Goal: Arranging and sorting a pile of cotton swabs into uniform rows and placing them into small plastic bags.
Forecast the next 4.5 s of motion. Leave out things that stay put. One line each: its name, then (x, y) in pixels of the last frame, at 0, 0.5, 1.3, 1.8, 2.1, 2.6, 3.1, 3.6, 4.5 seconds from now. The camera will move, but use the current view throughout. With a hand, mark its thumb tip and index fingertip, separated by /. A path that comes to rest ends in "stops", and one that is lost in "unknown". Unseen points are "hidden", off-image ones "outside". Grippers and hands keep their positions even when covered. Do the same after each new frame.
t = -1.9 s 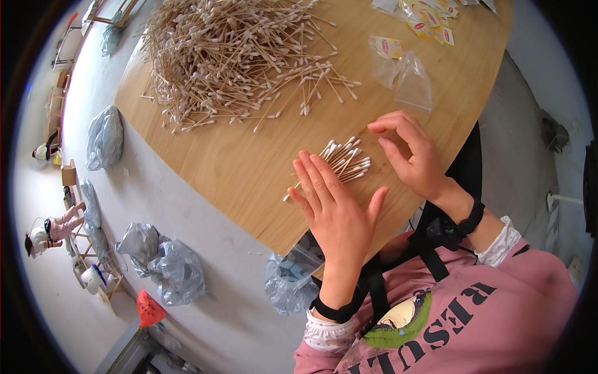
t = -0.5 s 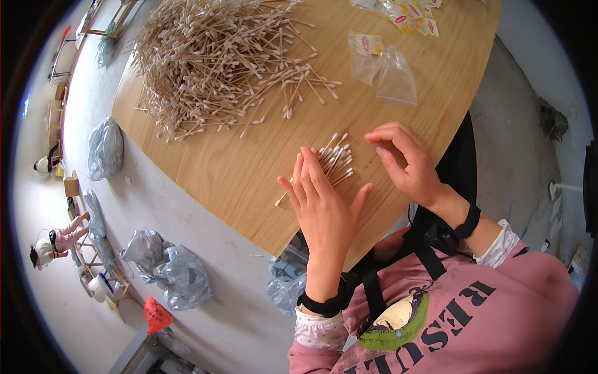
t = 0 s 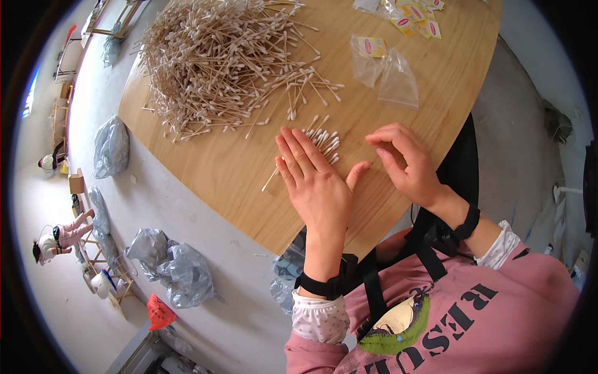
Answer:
bunch of cotton swabs: (318, 148) (336, 178) (352, 188) (330, 184) (324, 192) (334, 186) (333, 186) (334, 189) (347, 183)
left hand: (367, 163)/(295, 132) (396, 205)/(327, 173) (403, 215)/(336, 180) (304, 220)/(291, 215) (301, 221)/(294, 224) (290, 185)/(282, 173) (274, 219)/(263, 180) (287, 235)/(267, 196) (397, 199)/(325, 175)
right hand: (383, 150)/(374, 140) (379, 153)/(370, 141) (389, 169)/(379, 159) (351, 171)/(340, 137) (307, 160)/(293, 125) (348, 138)/(340, 97) (342, 143)/(317, 120) (380, 161)/(347, 122) (400, 170)/(378, 129)

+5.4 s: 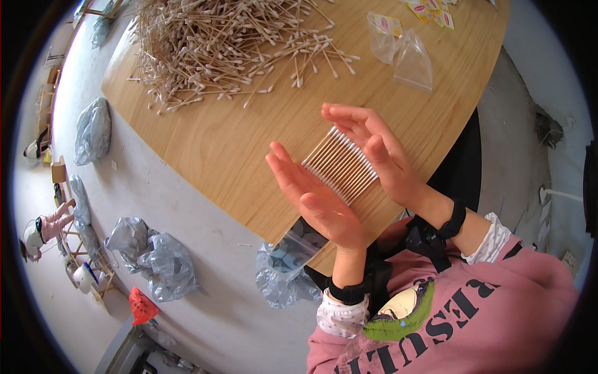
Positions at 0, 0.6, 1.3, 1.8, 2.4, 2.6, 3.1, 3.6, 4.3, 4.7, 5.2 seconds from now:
bunch of cotton swabs: (340, 165) (343, 165) (329, 153) (328, 153) (341, 156) (338, 154) (341, 154) stops
left hand: (294, 201)/(267, 157) (304, 223)/(269, 184) (250, 213)/(233, 177) (265, 182)/(249, 145) (390, 171)/(310, 139) (390, 173)/(311, 138) unknown
right hand: (380, 139)/(335, 108) (406, 146)/(363, 109) (345, 171)/(341, 98) (354, 111)/(313, 88) (414, 117)/(383, 85) (393, 136)/(384, 138) (382, 154)/(383, 162) (386, 148)/(375, 158) (375, 152)/(378, 158) (374, 148)/(375, 153) (374, 146)/(370, 149)

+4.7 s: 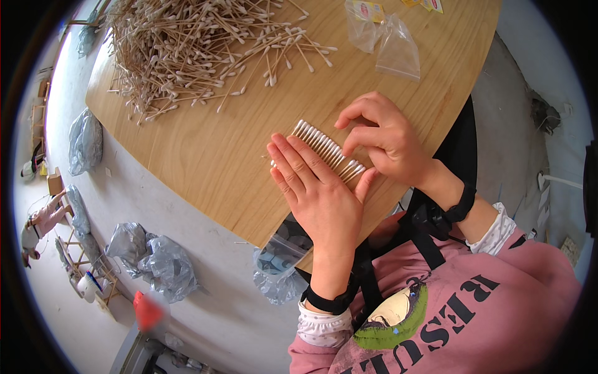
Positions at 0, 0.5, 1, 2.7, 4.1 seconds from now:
bunch of cotton swabs: (322, 153) (322, 154) (323, 155) (328, 159) (301, 209)
right hand: (358, 144)/(358, 149) (357, 142)/(352, 146) (350, 131)/(346, 138) (316, 128)/(314, 124) (291, 182)/(255, 155)

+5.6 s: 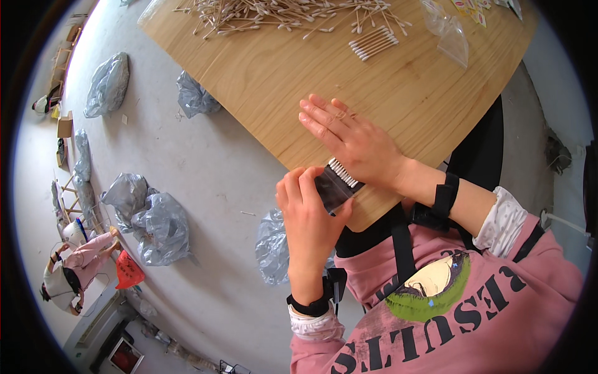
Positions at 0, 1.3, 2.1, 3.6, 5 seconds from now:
bunch of cotton swabs: (346, 171) (330, 183) (341, 182) (331, 189) (325, 193)
yellow paper label: hidden hidden (489, 89) (345, 174) (332, 183)
small clear plastic bag: (323, 198) (307, 201) (312, 204) (318, 190) (317, 191)
left hand: (343, 203)/(320, 173) (374, 207)/(317, 175) (378, 207)/(354, 187) (311, 167)/(308, 194) (306, 167)/(309, 193)
right hand: (331, 143)/(301, 115) (485, 39)/(486, 18) (492, 88)/(497, 89) (352, 165)/(354, 152) (345, 177)/(342, 159)

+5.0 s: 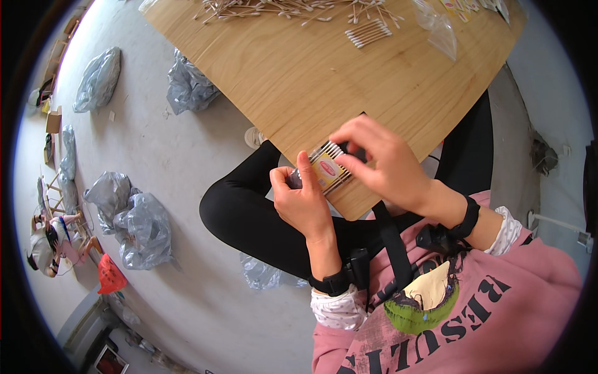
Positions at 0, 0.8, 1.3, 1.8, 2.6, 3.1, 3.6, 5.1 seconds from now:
bunch of cotton swabs: (323, 169) (316, 175) (341, 149) stops
small row of cotton swabs: (368, 33) (368, 33) (362, 41) (386, 69) (385, 101) stops
handful of loose cotton swabs: (372, 7) (372, 7) (372, 7) (372, 6) (366, 59) (366, 54) (370, 59) (378, 74)
yellow paper label: (326, 168) (316, 176) (314, 181) (311, 186) stops
left hand: (299, 152)/(300, 182) (281, 163)/(293, 185) (326, 123)/(304, 103) (374, 87)/(373, 74) (338, 80)/(357, 46) (346, 68)/(343, 51) (352, 89)/(348, 73) (358, 98)/(360, 82)
right hand: (341, 160)/(338, 142) (341, 156)/(313, 126) (376, 52)/(363, 31) (376, 29)/(384, 17) (393, 75)/(389, 69) (375, 60)/(368, 51) (382, 65)/(376, 57) (385, 62)/(384, 58)

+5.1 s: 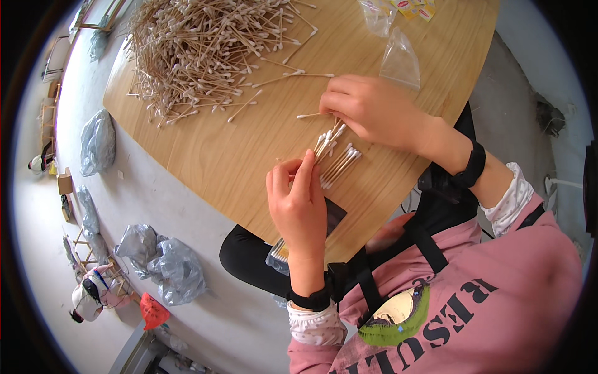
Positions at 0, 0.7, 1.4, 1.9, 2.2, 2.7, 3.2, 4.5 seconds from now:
small row of cotton swabs: (340, 165) (340, 165) (357, 174) (352, 179) (348, 182) (348, 181) (342, 189) (342, 189)
handful of loose cotton swabs: (325, 143) (329, 148) (337, 157) (330, 158) (326, 158) (331, 158) (323, 169) (325, 170)
left hand: (314, 166)/(312, 152) (317, 171)/(316, 152) (403, 184)/(339, 158) unknown
right hand: (335, 116)/(333, 111) (328, 80)/(324, 76) (376, 118)/(370, 109) (359, 124)/(348, 113) (360, 145)/(350, 132) (372, 114)/(371, 111) (344, 152)/(333, 136) (337, 136)/(332, 100)

